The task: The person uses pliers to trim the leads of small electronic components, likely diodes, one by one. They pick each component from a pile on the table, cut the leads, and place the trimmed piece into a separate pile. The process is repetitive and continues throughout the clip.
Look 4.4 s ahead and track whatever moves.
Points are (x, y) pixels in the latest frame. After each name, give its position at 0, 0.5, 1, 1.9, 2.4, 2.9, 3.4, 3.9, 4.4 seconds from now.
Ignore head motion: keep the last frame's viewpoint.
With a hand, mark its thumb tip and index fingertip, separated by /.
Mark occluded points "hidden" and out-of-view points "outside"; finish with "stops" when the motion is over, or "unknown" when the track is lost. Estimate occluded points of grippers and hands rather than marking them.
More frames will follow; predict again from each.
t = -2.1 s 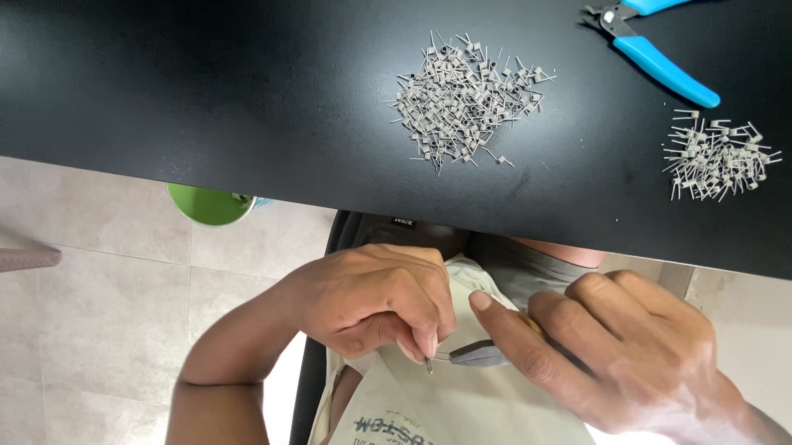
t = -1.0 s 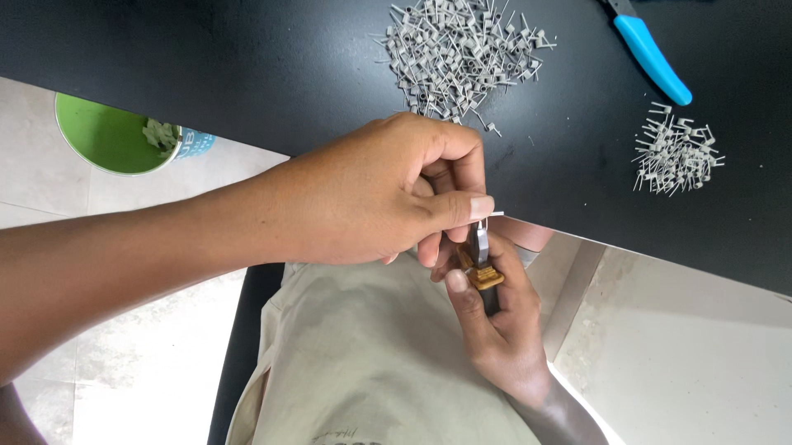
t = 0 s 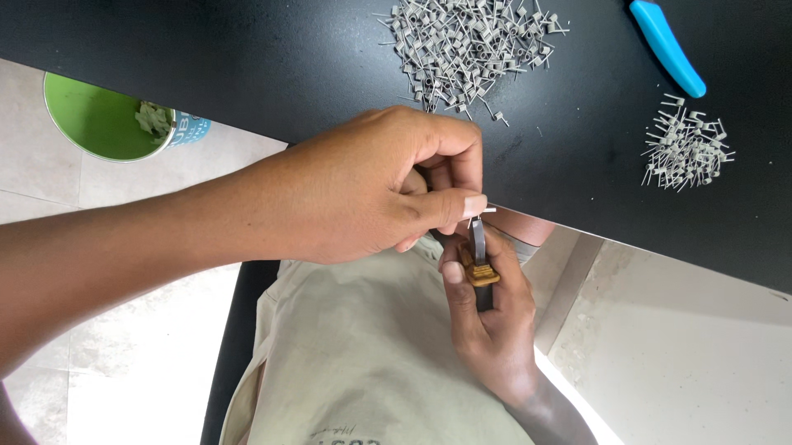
yellow-handled pliers: (481, 269) (554, 279) (751, 304) (547, 142) (694, 252) (671, 267) (520, 255) (507, 256) (514, 282)
wooden-handled metal rod tool: (488, 210) (509, 214) (496, 243) (478, 281) (528, 218) (528, 239) (457, 202) (453, 209) (446, 228)
small gray two-lead component: (476, 216) (498, 218) (637, 150) hidden hidden hidden hidden hidden hidden
small gray two-lead component: (499, 116) (499, 116) (498, 106) (498, 88) (587, 215) (588, 231) (502, 188) (492, 196) (498, 233)
left hand: (482, 206)/(453, 222) (503, 204)/(478, 223) (602, 105)/(614, 77) (513, 290)/(481, 303) (563, 238)/(604, 185) (563, 261)/(592, 221) (490, 210)/(494, 193) (479, 215)/(483, 202) (512, 219)/(471, 257)
right hand: (454, 264)/(454, 235) (522, 269)/(519, 226) (714, 291)/(731, 250) (538, 90)/(534, 99) (594, 219)/(637, 220) (578, 240)/(631, 235) (493, 249)/(503, 209) (487, 242)/(492, 204) (479, 266)/(482, 249)

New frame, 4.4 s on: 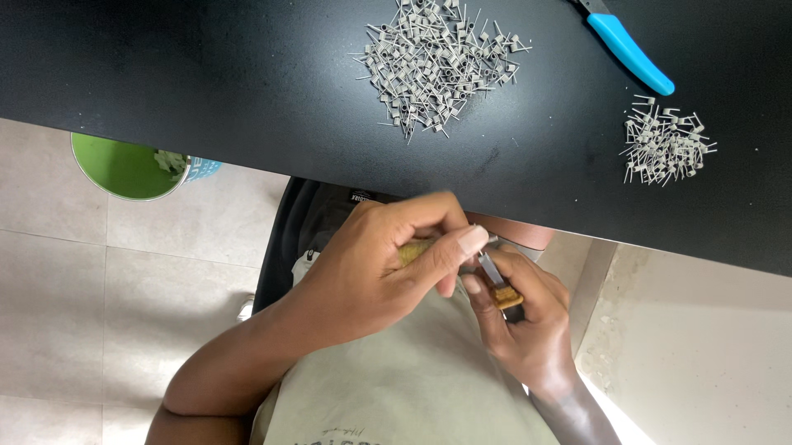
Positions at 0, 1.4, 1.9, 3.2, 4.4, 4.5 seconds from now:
yellow-handled pliers: (504, 292) (624, 317) (523, 282) (542, 289) (532, 302) (533, 304)
wooden-handled metal rod tool: (423, 248) hidden (504, 225) (476, 273) (483, 272) (475, 276)
small gray two-lead component: (481, 247) hidden (503, 237) (513, 243) (485, 278) (480, 279)
left hand: (479, 236)/(450, 273) (525, 314)/(539, 345) (495, 229)/(492, 246) (505, 228)/(494, 293) (463, 271)/(471, 259) (457, 272)/(471, 264)
right hand: (469, 279)/(471, 262) (571, 293)/(551, 269) (496, 261)/(493, 231) (535, 266)/(507, 246) (575, 258)/(522, 240) (564, 263)/(516, 241)

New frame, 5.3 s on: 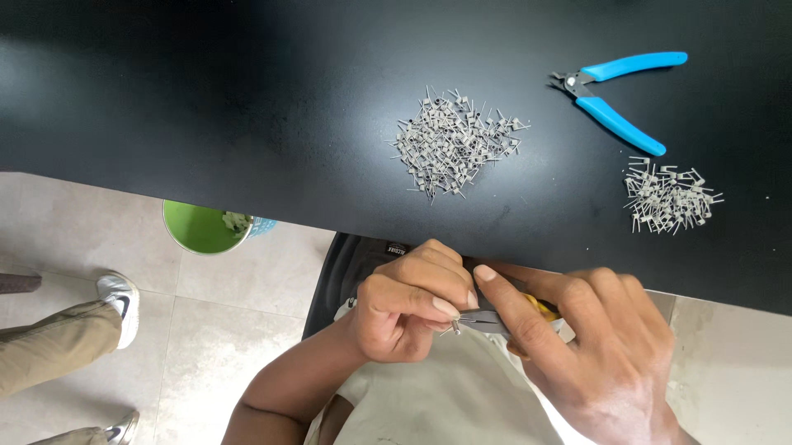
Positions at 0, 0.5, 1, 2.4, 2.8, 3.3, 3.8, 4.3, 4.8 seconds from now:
yellow-handled pliers: (526, 315) (523, 317) (525, 321) (499, 349) (498, 347) (507, 358) (543, 367) (495, 324) (489, 320)
wooden-handled metal rod tool: (454, 324) (453, 322) (461, 327) (445, 336) (427, 345) (425, 377) (471, 247) (480, 267) (472, 268)
small gray two-lead component: (454, 325) (453, 322) (460, 327) (445, 334) (430, 343) (430, 371) (463, 253) (480, 275) (471, 277)
left hand: (441, 311)/(448, 316) (439, 311)/(446, 318) (450, 307)/(453, 322) (436, 315)/(436, 323) (428, 322)/(422, 326) (428, 357)/(426, 356) (472, 241)/(446, 270) (478, 262)/(456, 281) (468, 264)/(447, 281)
right hand: (540, 288)/(486, 269) (543, 286)/(481, 269) (540, 279)/(487, 275) (520, 322)/(473, 299) (500, 319)/(470, 303) (494, 323)/(471, 321) (506, 358)/(495, 332) (470, 327)/(472, 292) (465, 319)/(464, 293)

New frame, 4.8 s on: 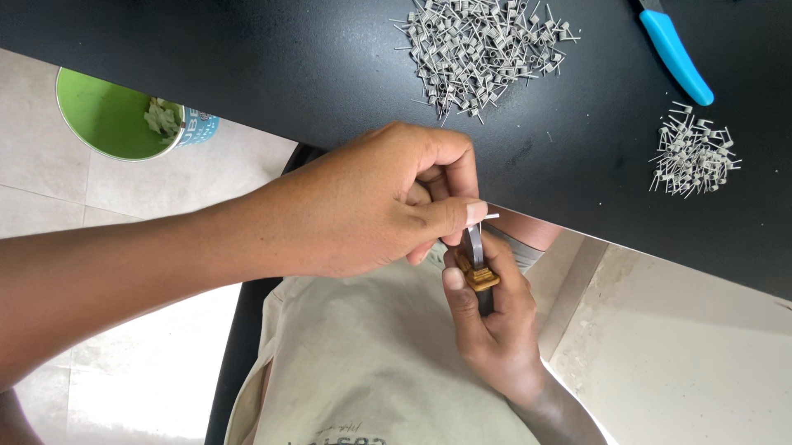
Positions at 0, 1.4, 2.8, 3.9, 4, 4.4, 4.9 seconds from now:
yellow-handled pliers: (480, 274) (689, 302) (557, 126) (532, 271) (520, 275) (509, 271) (514, 277)
wooden-handled metal rod tool: (489, 216) hidden (464, 289) (463, 218) (457, 221) (455, 227) (459, 229)
small gray two-lead component: (474, 225) (608, 186) hidden hidden hidden hidden hidden
small gray two-lead component: hidden hidden hidden (514, 204) (505, 210) (497, 213) (503, 219)
left hand: (484, 210)/(455, 229) (569, 148)/(582, 188) (515, 309)/(492, 314) (500, 228)/(502, 207) (491, 232)/(494, 213) (489, 233)/(487, 223) (493, 234)/(491, 226)
right hand: (453, 272)/(453, 241) (657, 298)/(664, 247) (550, 105)/(551, 88) (501, 268)/(515, 228) (495, 264)/(503, 227) (495, 254)/(501, 223) (487, 264)/(493, 236)

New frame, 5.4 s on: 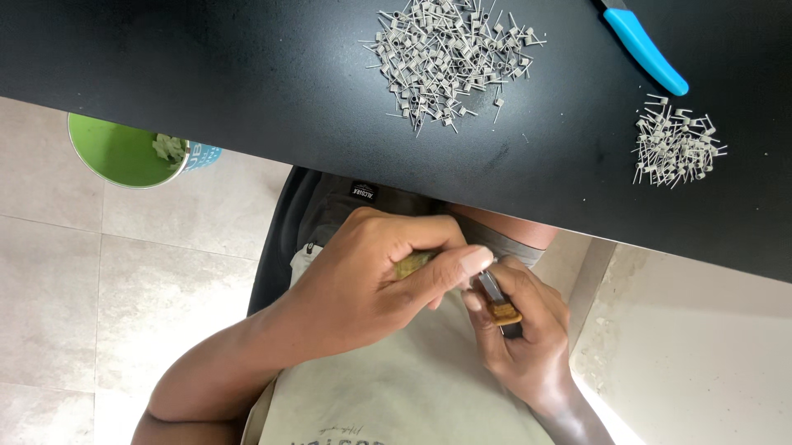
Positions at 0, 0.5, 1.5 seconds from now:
yellow-handled pliers: (502, 309) (548, 350) (587, 299)
wooden-handled metal rod tool: (418, 262) (427, 263) (443, 266)
small gray two-lead component: (483, 267) (497, 349) hidden
left hand: (480, 256)/(449, 297) (481, 342)/(476, 366) (494, 244)/(507, 263)
right hand: (472, 293)/(475, 274) (511, 348)/(490, 319) (539, 286)/(538, 260)

